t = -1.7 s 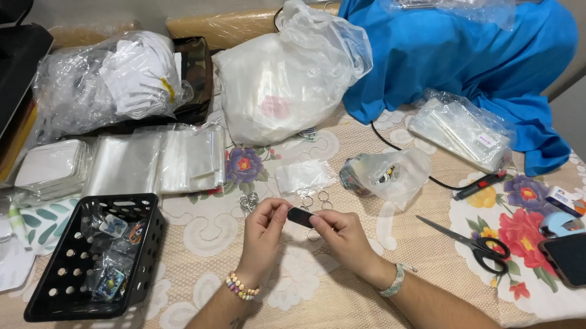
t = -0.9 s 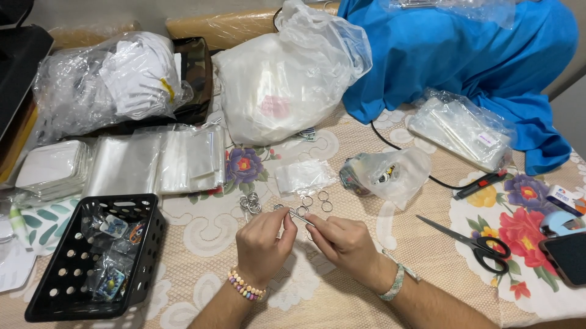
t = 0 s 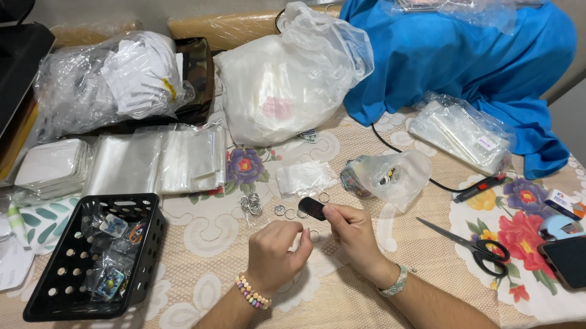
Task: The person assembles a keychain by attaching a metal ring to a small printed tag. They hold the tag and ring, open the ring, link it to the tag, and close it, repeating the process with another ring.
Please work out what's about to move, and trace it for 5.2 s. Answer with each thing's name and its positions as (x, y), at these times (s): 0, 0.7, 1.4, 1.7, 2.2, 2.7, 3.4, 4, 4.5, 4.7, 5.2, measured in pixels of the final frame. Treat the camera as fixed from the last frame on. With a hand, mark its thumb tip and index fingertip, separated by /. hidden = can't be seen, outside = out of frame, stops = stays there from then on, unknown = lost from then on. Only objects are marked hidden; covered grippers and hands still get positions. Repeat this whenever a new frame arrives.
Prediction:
black printed tag: (313, 208) (308, 228) (318, 212) (327, 201) (320, 240) (325, 245) (318, 265) (300, 222) (310, 229) (310, 228) (303, 228)
left hand: (307, 231)/(302, 235) (304, 223)/(307, 211) (306, 224)/(303, 224) (301, 231)/(304, 234) (304, 225)/(306, 203) (267, 213)/(268, 200) (272, 207)/(274, 199) (302, 226)/(307, 217) (306, 233)/(311, 222) stops
right hand: (326, 209)/(333, 233) (308, 226)/(327, 243) (322, 208)/(335, 231) (334, 199)/(340, 222) (330, 240)/(326, 235) (333, 243)/(337, 245) (326, 257)/(327, 265) (327, 229)/(316, 222) (320, 230)/(322, 225) (321, 231)/(322, 226) (318, 229)/(324, 234)

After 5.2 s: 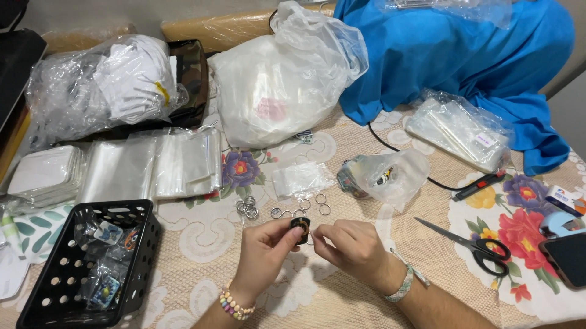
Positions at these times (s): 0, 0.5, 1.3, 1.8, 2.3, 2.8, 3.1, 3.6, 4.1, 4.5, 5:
right hand: (314, 231)/(321, 237) (311, 230)/(315, 228) (324, 226)/(313, 225) (323, 225)/(311, 224) (324, 225)/(313, 224) (310, 233)/(324, 233) (318, 227)/(307, 220) (321, 227)/(309, 221) (322, 224)/(311, 223) stops

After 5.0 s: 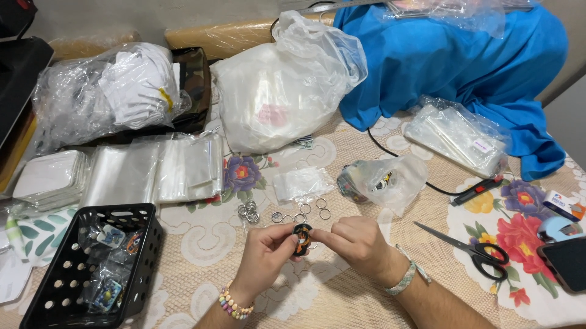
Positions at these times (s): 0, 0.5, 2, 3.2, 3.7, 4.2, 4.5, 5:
right hand: (322, 233)/(313, 230) (322, 232)/(310, 227) (303, 247)/(304, 222) (302, 249)/(302, 224) (303, 246)/(302, 223) (302, 248)/(301, 223) (305, 243)/(302, 221) (304, 242)/(305, 220)

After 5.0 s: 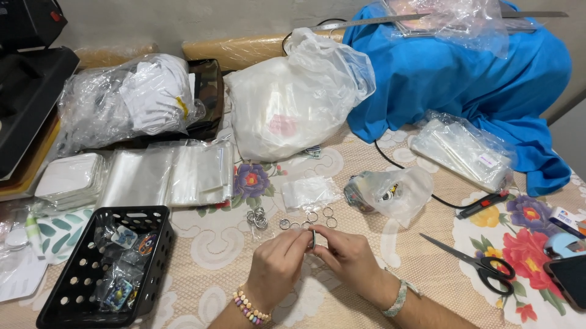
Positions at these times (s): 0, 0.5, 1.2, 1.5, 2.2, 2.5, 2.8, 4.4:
black printed tag: (311, 240) (310, 240) (318, 248) (316, 248) (336, 213) (334, 214) (335, 213) (325, 219)
left hand: (310, 242)/(311, 234) (297, 235)/(301, 234) (298, 231)/(304, 219) (301, 230)/(312, 234) (274, 273)/(269, 258) (270, 250)/(270, 252) (281, 247)/(271, 261) (72, 231)/(68, 199)
right hand: (311, 250)/(312, 228) (312, 251)/(310, 228) (328, 250)/(308, 240) (324, 251)/(306, 238) (341, 211)/(341, 219) (338, 212)/(338, 219) (338, 210)/(336, 216) (332, 218)/(320, 213)

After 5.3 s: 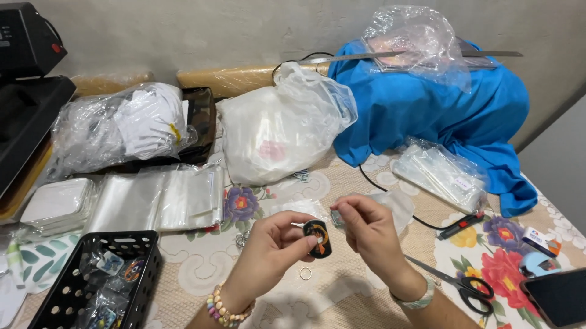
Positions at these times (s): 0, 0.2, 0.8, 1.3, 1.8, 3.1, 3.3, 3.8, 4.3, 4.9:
black printed tag: (318, 239) (317, 248) (306, 256) (307, 263) (304, 264) (309, 248) (308, 249) (311, 250) (309, 244) (320, 247)
left hand: (316, 240)/(319, 223) (318, 248)/(326, 231) (308, 261)/(314, 247) (308, 266)/(316, 249) (307, 266)/(315, 251) (289, 237)/(292, 226) (290, 243)/(296, 228) (296, 248)/(285, 242) (297, 248)/(292, 236) (300, 234)/(311, 235)
right hand: (339, 208)/(332, 212) (330, 201)/(319, 204) (327, 250)/(317, 247) (335, 259)/(318, 251) (334, 264)/(316, 255) (327, 254)/(339, 275) (330, 253)/(336, 275) (321, 265)/(315, 231) (323, 250)/(318, 221) (321, 233)/(324, 255)

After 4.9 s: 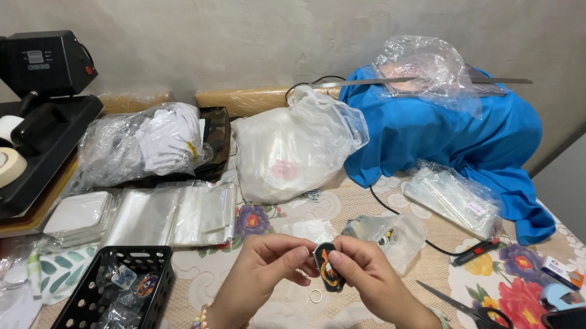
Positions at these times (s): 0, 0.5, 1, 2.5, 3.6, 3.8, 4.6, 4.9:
right hand: (330, 253)/(333, 275) (326, 255)/(326, 277) (323, 255)/(324, 276) (324, 258)/(326, 278) (325, 257)/(317, 272) (325, 258)/(318, 270) (329, 256)/(319, 263) (331, 258)/(320, 264)

